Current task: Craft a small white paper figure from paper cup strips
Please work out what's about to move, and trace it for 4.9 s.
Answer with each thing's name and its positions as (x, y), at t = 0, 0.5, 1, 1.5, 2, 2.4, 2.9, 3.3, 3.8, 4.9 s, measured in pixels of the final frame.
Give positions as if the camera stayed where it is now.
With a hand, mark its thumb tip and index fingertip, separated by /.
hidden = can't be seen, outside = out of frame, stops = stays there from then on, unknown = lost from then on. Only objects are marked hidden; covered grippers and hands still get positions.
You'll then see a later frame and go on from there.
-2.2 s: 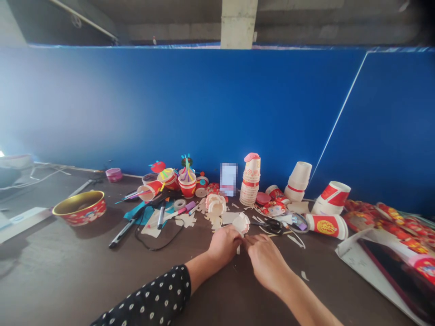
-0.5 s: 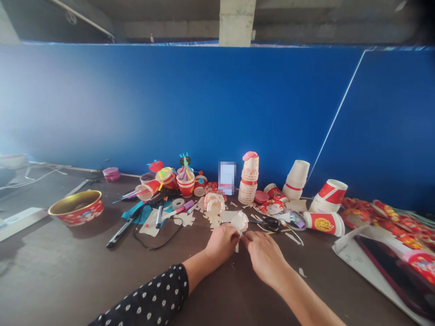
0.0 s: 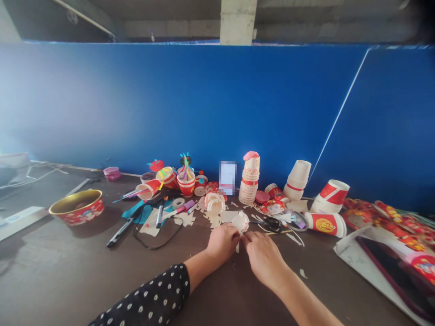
thin wooden skewer: (270, 233) (268, 233) (268, 233) (267, 233) (273, 233) (267, 239) (274, 239) (282, 240) (278, 239) (277, 239)
right hand: (250, 244)/(243, 243) (250, 245)/(242, 242) (250, 244)/(242, 241) (249, 242)/(241, 238) (260, 243)/(246, 237) (264, 239)/(257, 242) unknown

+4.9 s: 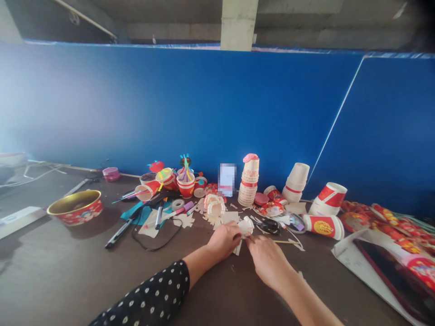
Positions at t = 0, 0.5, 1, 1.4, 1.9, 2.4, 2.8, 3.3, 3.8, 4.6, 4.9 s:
thin wooden skewer: (277, 241) (279, 241) (279, 242) (279, 241) (279, 242) (278, 242) (277, 241) (281, 242) (277, 242) (284, 241) (289, 240)
right hand: (257, 248)/(245, 242) (261, 250)/(249, 246) (260, 250)/(247, 245) (258, 250)/(247, 243) (257, 249)/(246, 242) (257, 250)/(246, 242) (258, 250)/(246, 240) (260, 246)/(249, 242) (260, 237)/(257, 243) (274, 237)/(268, 243) (260, 231)/(250, 228)

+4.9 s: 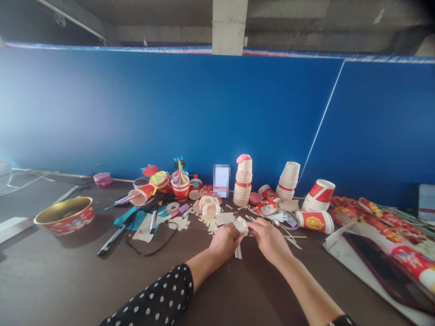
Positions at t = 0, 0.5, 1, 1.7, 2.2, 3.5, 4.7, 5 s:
thin wooden skewer: (285, 237) (285, 237) (285, 237) (285, 237) (285, 237) (275, 239) (280, 243) (281, 242)
left hand: (240, 235)/(239, 243) (238, 237)/(240, 242) (238, 236)/(240, 240) (238, 236)/(239, 239) (237, 235)/(239, 239) (244, 261)/(240, 245) (240, 253)/(241, 253) (240, 252)/(240, 251)
right hand: (255, 230)/(245, 227) (245, 233)/(242, 241) (242, 233)/(239, 239) (244, 233)/(242, 242) (244, 233)/(242, 243) (262, 236)/(258, 241) (251, 248)/(248, 254) (253, 249)/(248, 254)

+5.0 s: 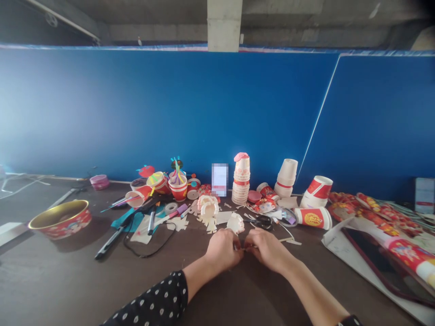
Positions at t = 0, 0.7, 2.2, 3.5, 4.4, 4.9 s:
thin wooden skewer: (279, 240) (287, 251) (277, 238) stops
right hand: (252, 247)/(247, 252) (250, 248)/(247, 255) (243, 250)/(243, 251) stops

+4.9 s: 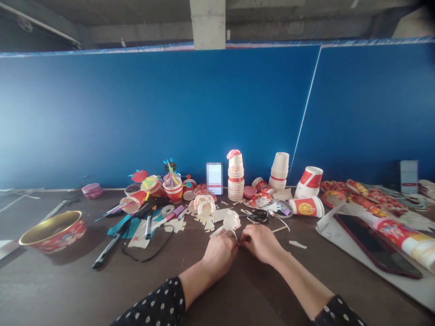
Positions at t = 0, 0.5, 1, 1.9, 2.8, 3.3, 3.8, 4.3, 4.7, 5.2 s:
left hand: (236, 244)/(236, 249) (233, 245)/(237, 247) (233, 245)/(238, 250) (233, 244)/(237, 249) (232, 246)/(237, 251) (233, 244)/(237, 251) (231, 247)/(236, 247) (228, 248)/(235, 247) (230, 244)/(234, 246) (233, 240)/(234, 246)

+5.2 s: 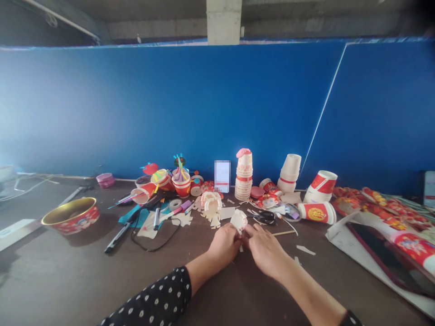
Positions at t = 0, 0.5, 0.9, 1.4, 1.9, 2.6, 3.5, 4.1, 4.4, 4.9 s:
thin wooden skewer: (276, 234) (278, 234) (277, 234) (275, 233) (274, 232) (273, 231) (271, 229) stops
left hand: (238, 239)/(239, 245) (237, 241)/(239, 248) (237, 241)/(239, 246) (230, 241)/(237, 239) (231, 238)/(237, 238) (236, 235)/(239, 243) (231, 238)/(237, 238) (235, 234)/(236, 241) (237, 233)/(237, 240) (238, 230)/(239, 239)
right hand: (248, 237)/(244, 242) (258, 243)/(249, 245) (252, 242)/(247, 248) (250, 240)/(245, 245) (250, 240)/(244, 243) (248, 236)/(241, 239) (248, 238)/(240, 239) (248, 238)/(240, 237) (248, 237)/(240, 236) (254, 241)/(240, 236)

